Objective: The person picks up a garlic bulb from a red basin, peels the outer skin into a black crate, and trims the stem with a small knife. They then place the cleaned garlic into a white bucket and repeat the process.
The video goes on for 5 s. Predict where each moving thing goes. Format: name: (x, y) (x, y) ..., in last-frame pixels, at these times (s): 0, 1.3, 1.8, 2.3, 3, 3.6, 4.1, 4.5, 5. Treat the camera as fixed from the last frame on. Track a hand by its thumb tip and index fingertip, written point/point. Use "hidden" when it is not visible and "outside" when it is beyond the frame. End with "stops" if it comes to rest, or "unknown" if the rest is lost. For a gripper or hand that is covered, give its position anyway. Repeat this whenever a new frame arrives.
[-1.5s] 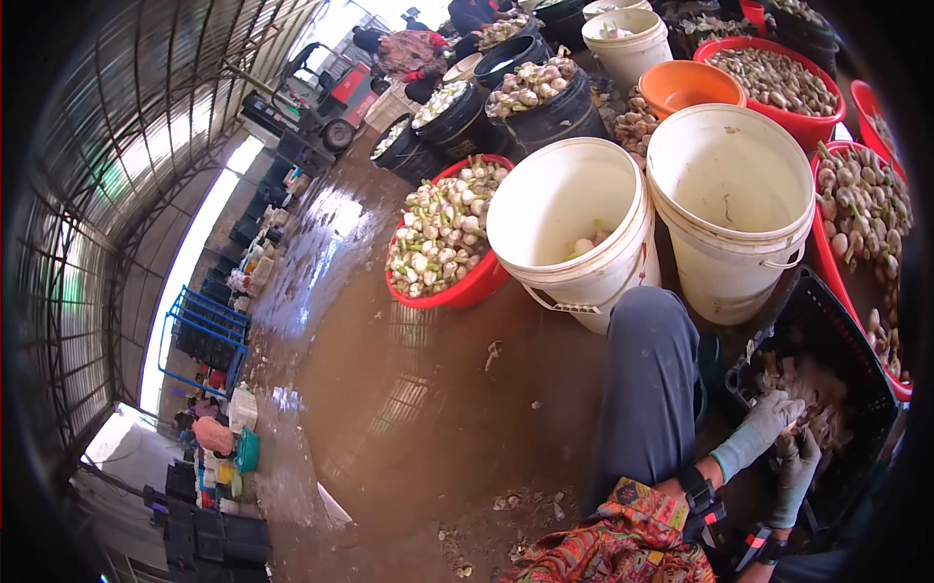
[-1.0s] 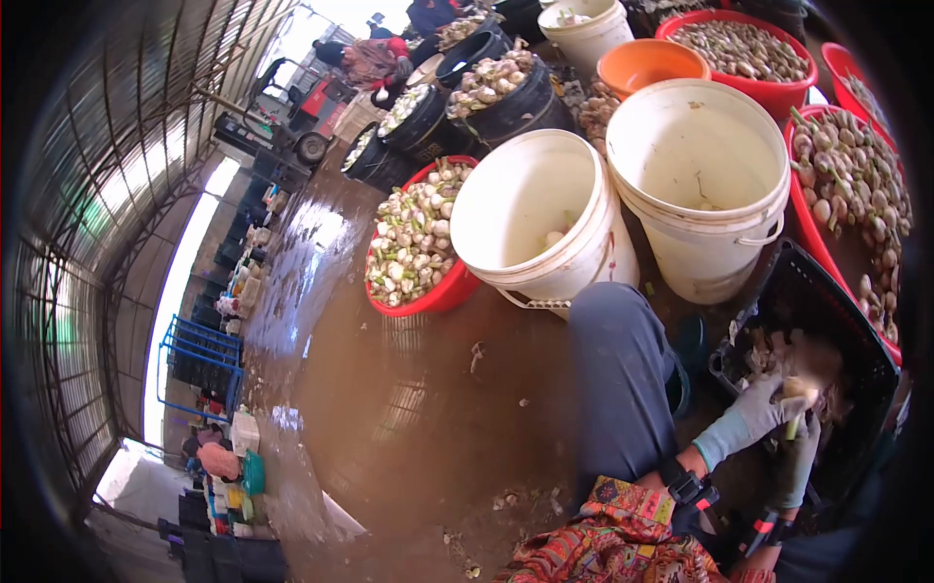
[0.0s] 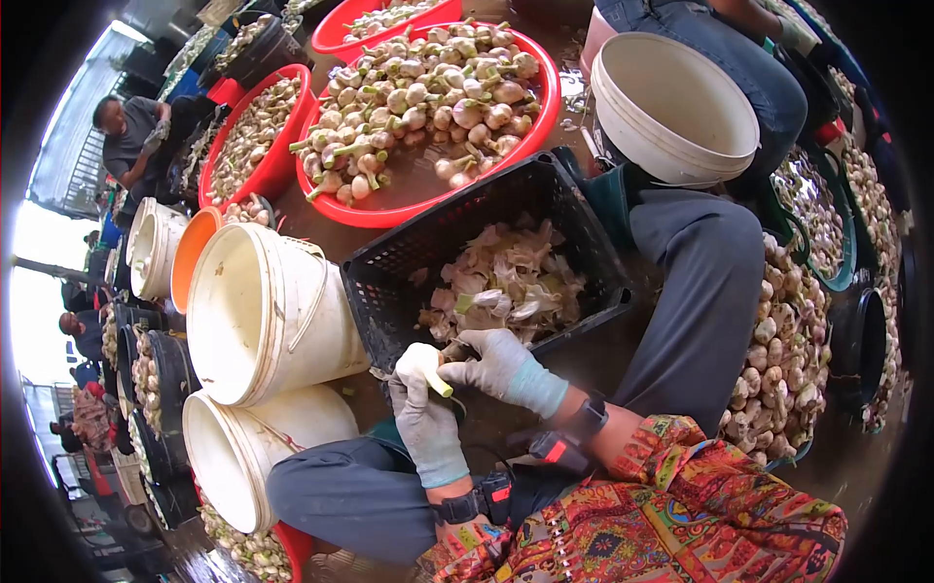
garlic bulb with green stem: (420, 364) (392, 368) hidden hidden hidden hidden hidden hidden hidden
garlic bulb with green stem: hidden hidden hidden hidden (435, 364) (450, 378) (451, 358) (438, 365) (442, 349)
small knife: (454, 350) hidden hidden hidden (474, 341) hidden hidden hidden (473, 342)
left hand: (410, 376)/(409, 356) (403, 385)/(399, 364) (177, 391)/(178, 355) (452, 177)/(448, 157) (403, 336)/(436, 354) (429, 343)/(451, 368) (441, 355)/(439, 345) (421, 371)/(428, 345) (431, 353)/(431, 334)
right hand: (441, 372)/(452, 360) (492, 322)/(486, 305) (481, 315)/(482, 305) (494, 289)/(491, 290) (459, 368)/(438, 335) (471, 387)/(467, 355) (455, 347)/(446, 336) (477, 320)/(488, 306) (460, 351)/(469, 343)

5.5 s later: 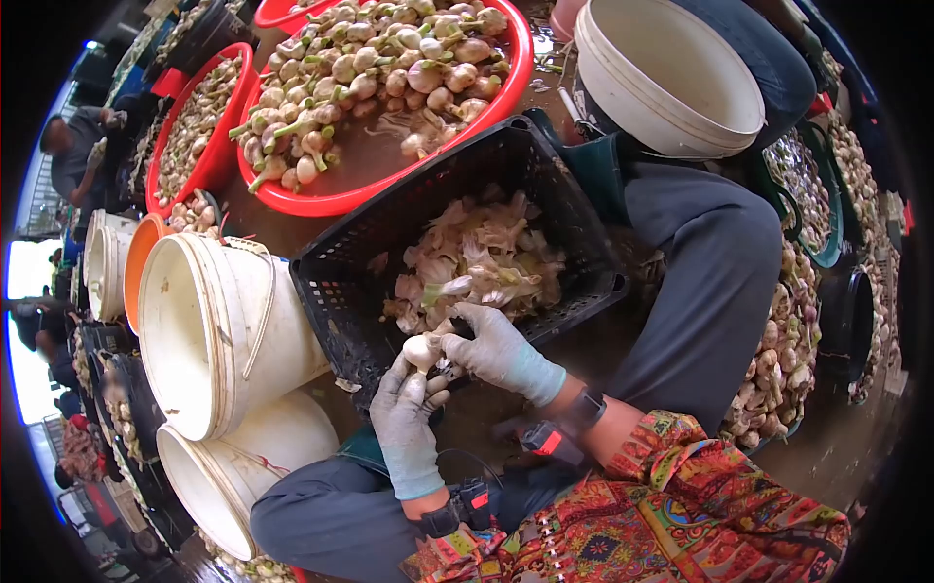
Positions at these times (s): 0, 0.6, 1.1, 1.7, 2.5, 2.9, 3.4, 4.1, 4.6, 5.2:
garlic bulb with green stem: (422, 351) (408, 372) (167, 408) hidden hidden hidden hidden hidden hidden hidden
left hand: (418, 374)/(412, 353) (400, 391)/(402, 367) (167, 422)/(164, 369) (434, 146)/(419, 143) (421, 362)/(406, 363) (422, 363)/(407, 365) (412, 367)/(405, 366) (412, 372)/(407, 354) (399, 360)/(388, 348) (400, 370)/(393, 355)
right hand: (440, 340)/(441, 335) (426, 357)/(422, 337) (453, 319)/(455, 302) (460, 295)/(460, 293) (436, 382)/(424, 362) (424, 396)/(415, 389) (429, 388)/(436, 377) (434, 341)/(426, 323) (421, 374)/(420, 360) (437, 358)/(445, 356)

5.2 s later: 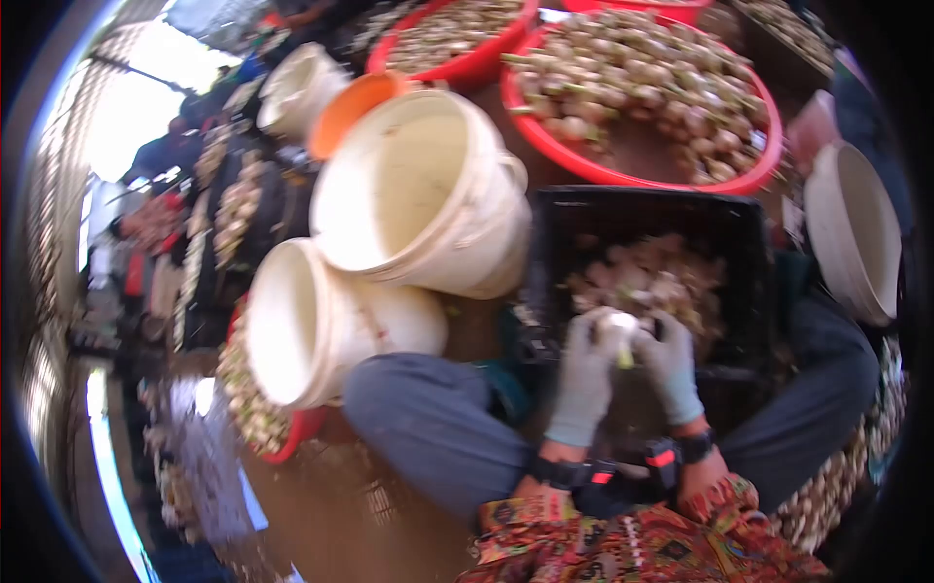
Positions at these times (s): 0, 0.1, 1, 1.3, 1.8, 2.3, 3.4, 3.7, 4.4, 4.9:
garlic bulb with green stem: (619, 331) (616, 331) (620, 331) (615, 336) (574, 269) hidden hidden hidden hidden hidden
garlic bulb with green stem: hidden hidden hidden hidden hidden hidden hidden (649, 156) (617, 335) (615, 346)
small knife: hidden (663, 322) (642, 333) hidden hidden hidden hidden hidden hidden (636, 340)
left hand: (614, 328)/(609, 314) (604, 325)/(609, 312) (614, 342)/(613, 326) (604, 345)/(605, 335) (561, 283)/(574, 269) (622, 118)/(608, 106) (617, 184)/(621, 178) (648, 143)/(649, 140) (617, 322)/(607, 320) (604, 338)/(605, 328)
right hand: (640, 337)/(644, 340) (644, 328)/(642, 333) (634, 341)/(646, 336) (655, 312)/(662, 311) (673, 320)/(676, 318) (676, 312)/(674, 318) (672, 300)/(667, 302) (699, 290)/(694, 274) (641, 345)/(627, 327) (630, 348)/(634, 342)

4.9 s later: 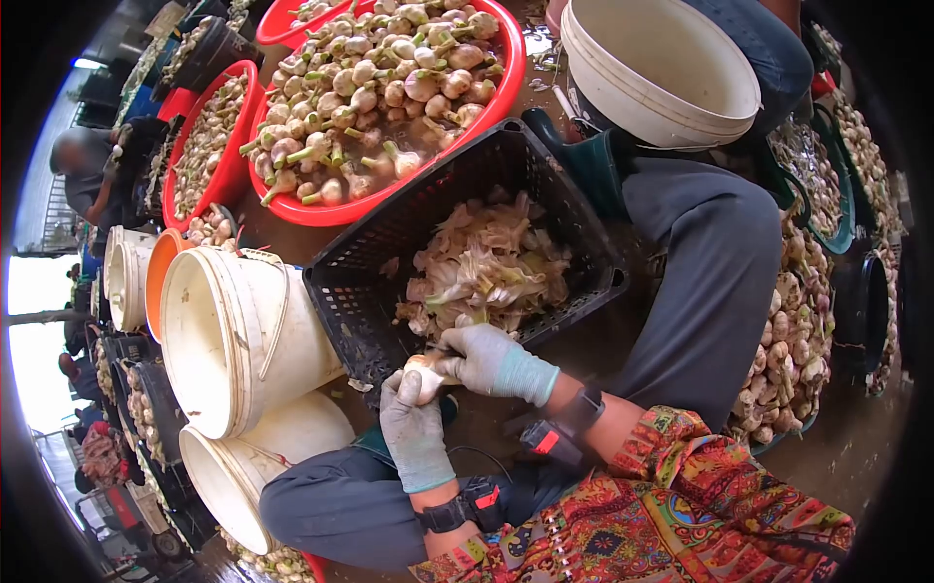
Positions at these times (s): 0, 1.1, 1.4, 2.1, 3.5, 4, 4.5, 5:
garlic bulb with green stem: (425, 375) (402, 372) (424, 358) (414, 351) (413, 356) (408, 356) (399, 370) (240, 459)
small knife: (444, 354) (445, 356) (454, 340) (444, 347) (456, 327) (460, 304) (436, 346) (470, 304)
left hand: (405, 379)/(409, 364) (385, 386)/(381, 358) (424, 373)/(400, 348) (425, 376)/(405, 357) (415, 382)/(403, 359) (395, 379)/(414, 371) (383, 392)/(408, 383) (251, 474)/(254, 466)
right hand: (439, 368)/(447, 355) (424, 379)/(438, 360) (450, 351)/(461, 344) (425, 357)/(447, 335) (428, 340)/(435, 334) (430, 325)/(436, 315) (409, 371)/(410, 355) (453, 319)/(451, 300)

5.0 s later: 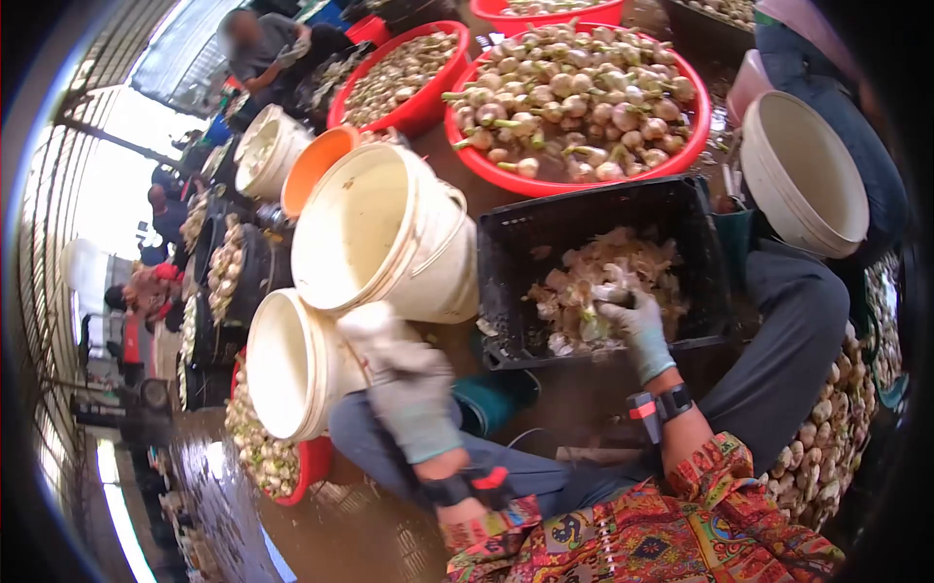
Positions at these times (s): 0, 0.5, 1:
left hand: (369, 344)/(381, 337) (542, 145)/(531, 146) (555, 139)/(560, 137)
right hand: (603, 304)/(605, 290) (598, 307)/(600, 308) (614, 279)/(611, 275)

